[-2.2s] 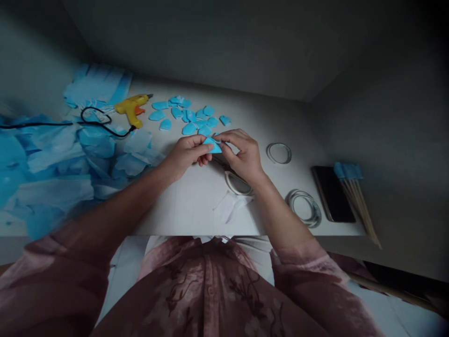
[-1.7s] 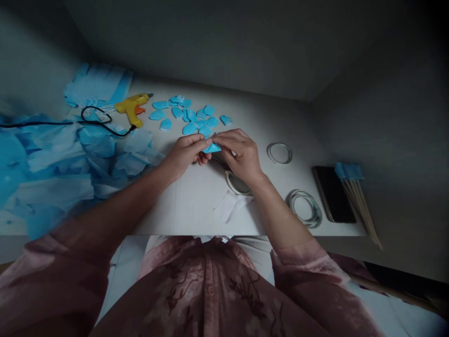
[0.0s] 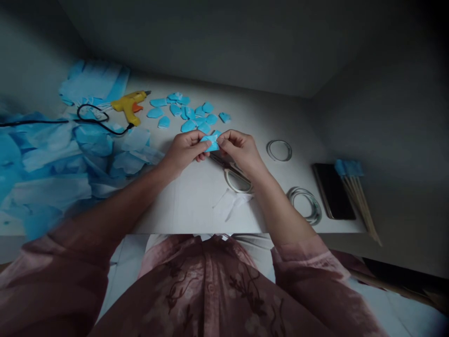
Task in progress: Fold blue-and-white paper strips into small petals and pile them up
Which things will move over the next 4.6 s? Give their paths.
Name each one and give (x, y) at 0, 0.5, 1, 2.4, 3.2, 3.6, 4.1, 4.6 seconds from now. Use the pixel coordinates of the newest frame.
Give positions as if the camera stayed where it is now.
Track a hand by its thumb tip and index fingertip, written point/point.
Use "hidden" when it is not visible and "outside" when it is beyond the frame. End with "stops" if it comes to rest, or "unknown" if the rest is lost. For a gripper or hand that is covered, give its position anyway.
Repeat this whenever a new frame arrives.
folded blue paper petal: (211, 142) (205, 136) (207, 138) (220, 159) (211, 141) (211, 143) (190, 120) (185, 112)
thin roll of white tape: (279, 150) (279, 150) (279, 150) (227, 147) (208, 119) (209, 124) (202, 116) (196, 110)
left hand: (213, 143)/(209, 146) (206, 136)/(203, 141) (207, 137)/(204, 142) (223, 160)/(217, 161) (212, 145)/(207, 150) (210, 144)/(208, 150) (193, 115)/(184, 126) (189, 106)/(178, 120)
right hand: (216, 139)/(219, 145) (233, 119)/(227, 128) (240, 119)/(237, 125) (242, 154)/(235, 154) (225, 135)/(216, 131) (231, 138)/(228, 126) (236, 133)/(231, 134) (236, 171)/(229, 164)

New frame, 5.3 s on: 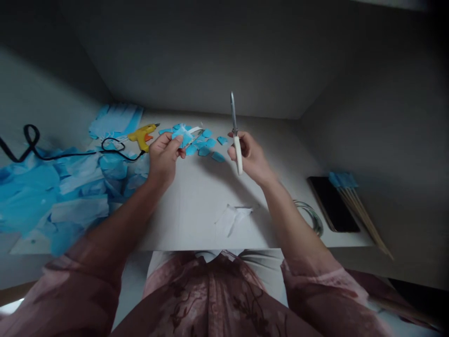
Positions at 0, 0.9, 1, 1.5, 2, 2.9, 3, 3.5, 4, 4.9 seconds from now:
folded blue paper petal: (182, 137) (202, 151) (201, 151) (193, 144) (198, 148) (194, 145) (193, 145) (191, 145) (193, 146) (195, 149)
thin roll of white tape: (193, 134) (209, 146) (209, 146) (200, 138) (207, 143) (208, 140) (208, 140) (202, 137) (207, 140) (213, 141)
white-handled scissors: (236, 139) (225, 155) (226, 154) (230, 151) (227, 156) (234, 150) (234, 150) (240, 145) (228, 157) (234, 151)
left hand: (183, 134)/(176, 144) (200, 153)/(197, 159) (200, 153)/(196, 159) (193, 143)/(189, 151) (197, 150)/(192, 157) (195, 146)/(189, 152) (196, 146)/(189, 152) (194, 141)/(185, 150) (197, 145)/(187, 152) (196, 150)/(189, 153)
right hand: (225, 148)/(228, 137) (215, 161)/(222, 153) (216, 160)/(222, 156) (219, 159)/(224, 148) (216, 163)/(220, 157) (225, 153)/(225, 155) (224, 153)/(225, 154) (238, 144)/(229, 144) (217, 161)/(221, 154) (227, 152)/(229, 155)

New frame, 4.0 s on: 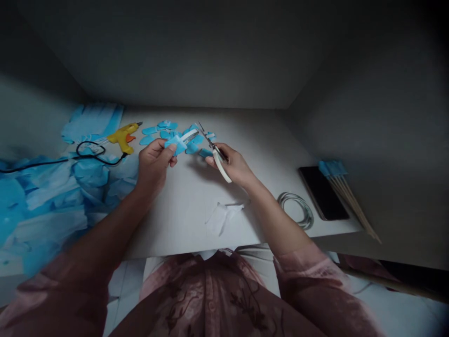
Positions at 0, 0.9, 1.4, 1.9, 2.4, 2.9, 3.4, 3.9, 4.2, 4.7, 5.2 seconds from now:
folded blue paper petal: (175, 145) (178, 148) (174, 144) (180, 151) (179, 151) (147, 133) (170, 146) (169, 140) (168, 141) (169, 143) (182, 147)
thin roll of white tape: (187, 138) (194, 139) (187, 135) (195, 142) (196, 141) (168, 125) (195, 144) (239, 155) (243, 157) stops
white-handled scissors: (215, 154) (221, 147) (222, 146) (217, 151) (217, 149) (212, 163) (202, 191) stops
short piece of white tape: hidden hidden hidden hidden hidden hidden (176, 187) (176, 187) (176, 187) (177, 184) (202, 158)
left hand: (179, 144)/(170, 152) (180, 149)/(172, 153) (178, 147)/(169, 150) (187, 151)/(175, 158) (187, 151)/(175, 157) (157, 134)/(145, 142) (173, 137)/(169, 152) (171, 136)/(166, 145) (170, 136)/(165, 145) (172, 136)/(166, 147) (182, 146)/(177, 152)
right hand: (203, 160)/(208, 151) (212, 149)/(217, 151) (211, 152)/(216, 144) (207, 155)/(206, 155) (208, 155)/(208, 157) (211, 168)/(212, 157) (216, 150)/(210, 155) (236, 159)/(233, 160) (195, 174)/(191, 176) (187, 169)/(187, 175) (210, 149)/(209, 155)

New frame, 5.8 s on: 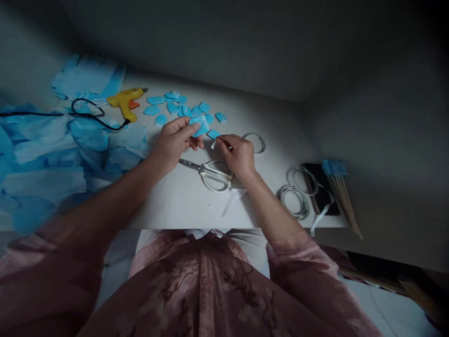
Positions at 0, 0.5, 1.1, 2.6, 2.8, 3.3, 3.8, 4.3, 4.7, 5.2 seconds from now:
folded blue paper petal: (199, 125) (204, 131) (211, 140) (208, 139) (213, 148) (210, 148) (212, 153) (210, 150) (206, 146) (202, 144)
short piece of white tape: (213, 144) (217, 142) (220, 140) (232, 129) (222, 133) (211, 137) (219, 136) (212, 145) (207, 137) (203, 137)
left hand: (202, 124)/(197, 130) (211, 128)/(205, 134) (215, 137)/(211, 140) (210, 140)/(205, 144) (214, 147)/(209, 149) (211, 147)/(209, 150) (212, 152)/(207, 154) (211, 150)/(206, 153) (211, 145)/(206, 148) (209, 142)/(204, 145)
right hand: (218, 140)/(213, 141) (219, 136)/(213, 139) (218, 137)/(213, 140) (237, 126)/(233, 118) (231, 134)/(223, 123) (218, 143)/(210, 136) (226, 136)/(221, 139) (221, 141)/(215, 142) (214, 145)/(210, 146) (209, 150)/(204, 145)

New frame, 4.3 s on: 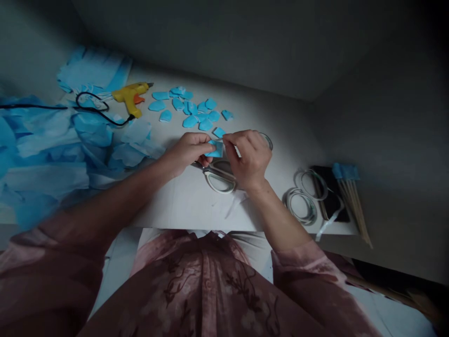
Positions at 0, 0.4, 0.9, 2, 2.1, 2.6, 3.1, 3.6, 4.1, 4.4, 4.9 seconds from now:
folded blue paper petal: (215, 149) (211, 144) (207, 143) (216, 142) (215, 144) (216, 145) (212, 143) (213, 143) (216, 139) (216, 142) (215, 149)
short piece of white tape: (220, 145) (215, 136) (210, 136) (221, 141) (219, 144) (219, 147) (215, 147) (216, 148) (217, 143) (217, 151) (217, 155)
left hand: (217, 149)/(211, 153) (217, 144)/(212, 147) (215, 141)/(209, 143) (220, 146)/(216, 144) (219, 146)/(215, 143) (223, 145)/(217, 144) (218, 141)/(213, 142) (221, 140)/(217, 135) (219, 139)/(209, 147) (218, 146)/(208, 152) (213, 152)/(201, 154)
right hand: (227, 140)/(221, 141) (220, 144)/(215, 145) (214, 149)/(209, 144) (223, 140)/(215, 130) (228, 134)/(218, 138) (223, 139)/(222, 144) (245, 123)/(231, 127) (220, 139)/(219, 121) (227, 133)/(222, 122) (222, 138)/(218, 134) (217, 146)/(218, 144)

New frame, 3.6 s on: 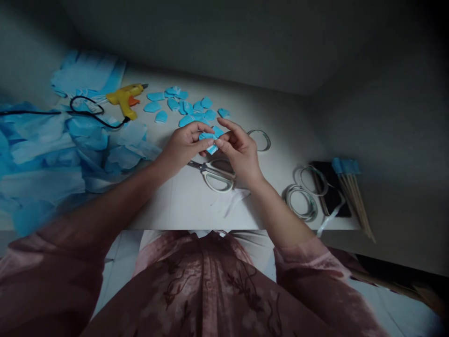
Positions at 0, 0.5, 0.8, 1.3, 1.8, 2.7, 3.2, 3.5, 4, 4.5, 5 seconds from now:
folded blue paper petal: (209, 142) (211, 138) (211, 142) (211, 149) (211, 148) (211, 147) (208, 151) (203, 151) (200, 151) (198, 150) (205, 151)
short piece of white tape: (212, 147) (213, 142) (214, 150) (213, 154) (212, 153) (211, 152) (208, 152) hidden hidden hidden (205, 153)
left hand: (216, 139)/(212, 134) (214, 138)/(204, 147) (214, 145)/(204, 151) (210, 151)/(197, 154) (209, 150)/(199, 153) (211, 150)/(209, 153) (213, 146)/(214, 143) (216, 144)/(213, 146) (211, 144)/(211, 146) (211, 143)/(210, 145) (211, 139)/(217, 135)
right hand: (215, 138)/(214, 120) (222, 131)/(217, 120) (217, 136)/(214, 133) (212, 146)/(214, 144) (217, 138)/(217, 139) (221, 137)/(222, 145) (217, 135)/(221, 142) (215, 139)/(218, 143) (219, 136)/(217, 144) (216, 142)/(216, 143) (223, 136)/(222, 141)

